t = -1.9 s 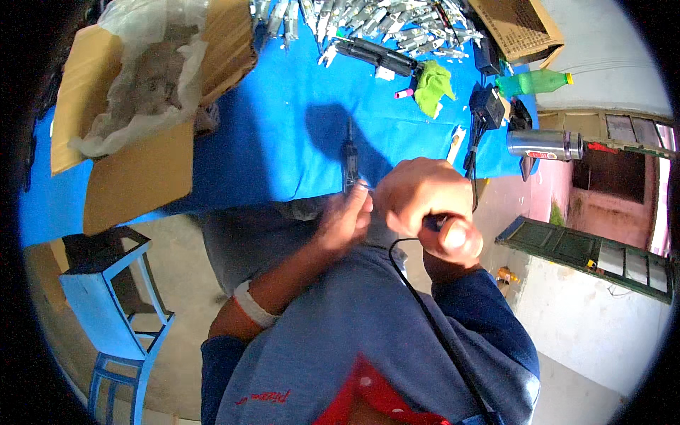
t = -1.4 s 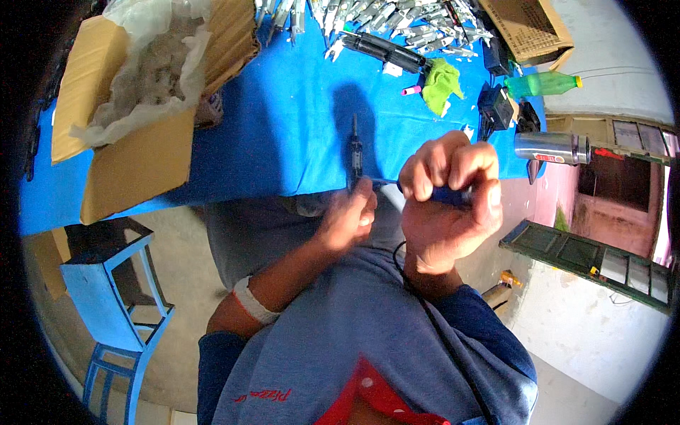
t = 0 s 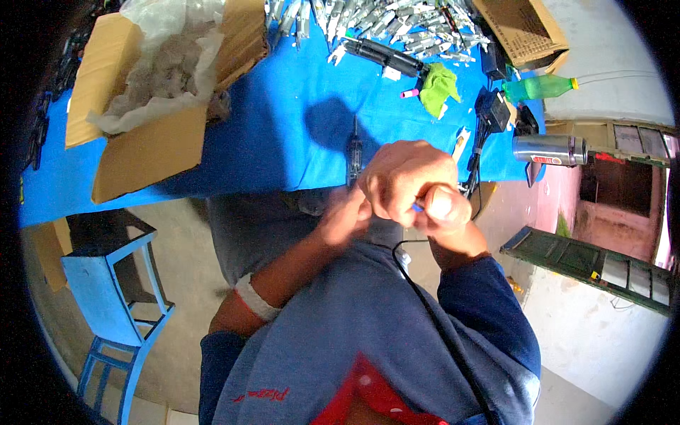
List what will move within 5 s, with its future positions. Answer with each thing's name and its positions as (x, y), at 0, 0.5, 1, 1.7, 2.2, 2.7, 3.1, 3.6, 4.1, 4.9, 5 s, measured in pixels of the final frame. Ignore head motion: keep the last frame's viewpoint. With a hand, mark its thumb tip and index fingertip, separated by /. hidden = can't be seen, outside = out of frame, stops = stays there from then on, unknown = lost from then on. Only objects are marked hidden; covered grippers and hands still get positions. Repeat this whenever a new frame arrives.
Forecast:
blue-handled screwdriver: (415, 206) (404, 180) (401, 178) (396, 174) (412, 178) (416, 193) (419, 206) (396, 174) (368, 168) (374, 173) (378, 167)
right hand: (454, 196)/(414, 209) (487, 174)/(438, 188) (460, 221)/(437, 223) (498, 171)/(442, 191) (480, 173)/(424, 176) (481, 192)/(427, 212) (476, 205)/(419, 213) (490, 175)/(444, 186) (459, 225)/(425, 221) (464, 207)/(434, 223) (475, 180)/(443, 204)

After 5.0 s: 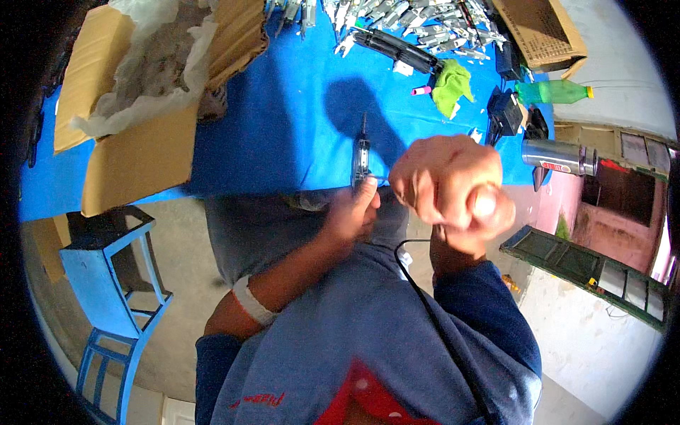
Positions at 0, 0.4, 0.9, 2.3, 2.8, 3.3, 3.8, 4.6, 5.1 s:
blue-handled screwdriver: (387, 180) (414, 183) (390, 173) (422, 182) (398, 178) (414, 176) (398, 177) (411, 183) (394, 180)
right hand: (496, 205)/(456, 221) (498, 187)/(453, 188) (503, 206)/(461, 228) (508, 189)/(449, 175) (504, 213)/(452, 235) (511, 183)/(452, 166) (508, 211)/(461, 237) (524, 196)/(465, 203) (486, 200)/(439, 211)

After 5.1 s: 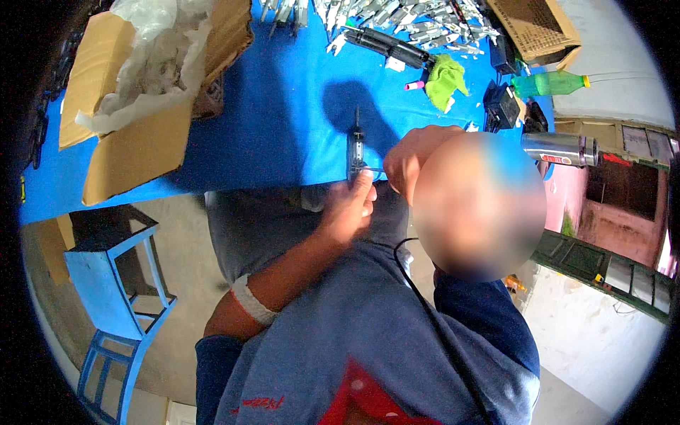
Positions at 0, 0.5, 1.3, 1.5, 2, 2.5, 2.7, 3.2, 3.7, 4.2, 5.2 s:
blue-handled screwdriver: (381, 170) (400, 176) (409, 164) (416, 174) (396, 172) (415, 182) (390, 178) (404, 187) (407, 169) (420, 189) (424, 177)
right hand: (475, 186)/(430, 202) (503, 177)/(452, 174) (495, 159)/(442, 142) (511, 183)/(465, 181) (506, 200)/(462, 212) (523, 194)/(469, 208) (491, 219)/(444, 236) (505, 198)/(448, 185) (533, 186)/(472, 212) (495, 199)/(440, 191) (525, 188)/(464, 177)

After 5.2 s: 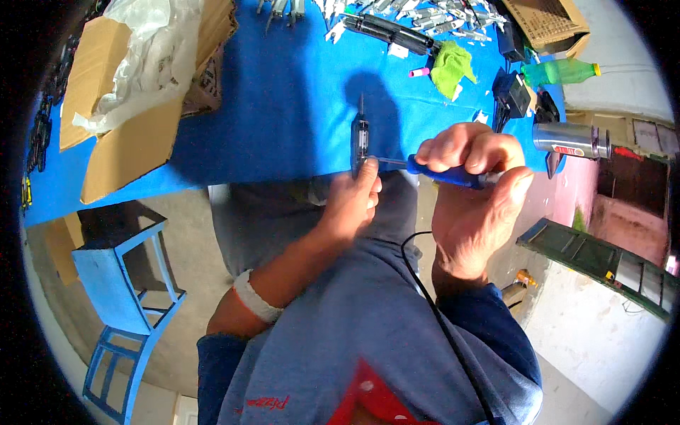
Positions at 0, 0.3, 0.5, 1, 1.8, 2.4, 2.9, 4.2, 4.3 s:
blue-handled screwdriver: (427, 168) (422, 168) (407, 147) (418, 162) (397, 150) (425, 157) (442, 147) (451, 145) (451, 145)
right hand: (539, 180)/(472, 168) (549, 194)/(482, 204) (532, 168)/(476, 202) (528, 176)/(464, 169) (507, 135)/(455, 157) (549, 159)/(495, 186) (530, 129)/(484, 117) (493, 140)/(488, 124) (493, 141)/(489, 123)

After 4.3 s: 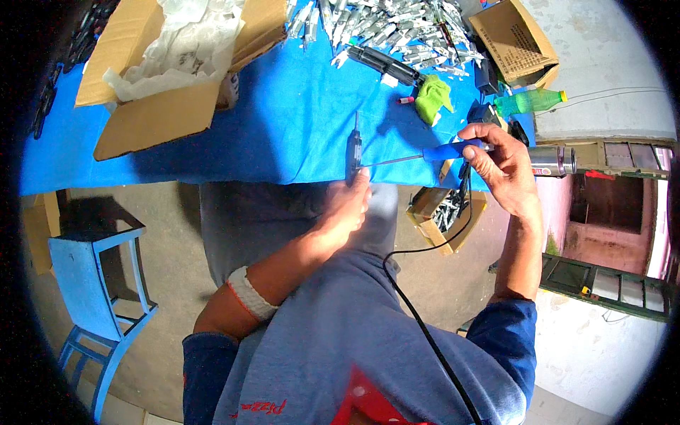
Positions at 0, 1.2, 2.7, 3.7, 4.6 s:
blue-handled screwdriver: (431, 154) (430, 160) (392, 127) stops
left hand: (367, 171)/(363, 198) (365, 171)/(362, 198) (363, 178)/(362, 198) (374, 191)/(368, 201) (370, 188)/(363, 201)
right hand: (466, 148)/(463, 137) (461, 163)/(458, 148) (363, 170)/(372, 169) stops

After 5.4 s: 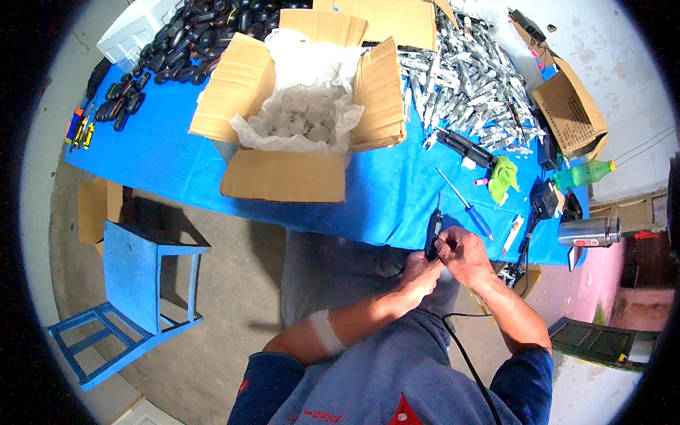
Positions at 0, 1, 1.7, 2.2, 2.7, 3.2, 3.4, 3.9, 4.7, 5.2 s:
blue-handled screwdriver: (469, 207) (469, 207) (469, 207) (469, 207) (469, 207) (469, 207) (469, 203) (495, 242) (485, 232) (485, 229)
slim black device with metal tip: (433, 233) (425, 227) (419, 225) (421, 226) (423, 228) (415, 226) stops
left hand: (446, 255)/(439, 268) (434, 258)/(429, 267) (433, 253)/(427, 266) (435, 252)/(427, 264) (433, 252)/(425, 265) (429, 248)/(422, 265) stops
right hand: (440, 246)/(444, 245) (435, 241)/(437, 238) (434, 245)/(436, 241) (410, 80)/(413, 78) (368, 62)/(369, 59) (482, 230)/(492, 218) (477, 224)/(487, 212) (510, 251)/(512, 244) (506, 231)/(504, 234) (508, 228)/(505, 231)

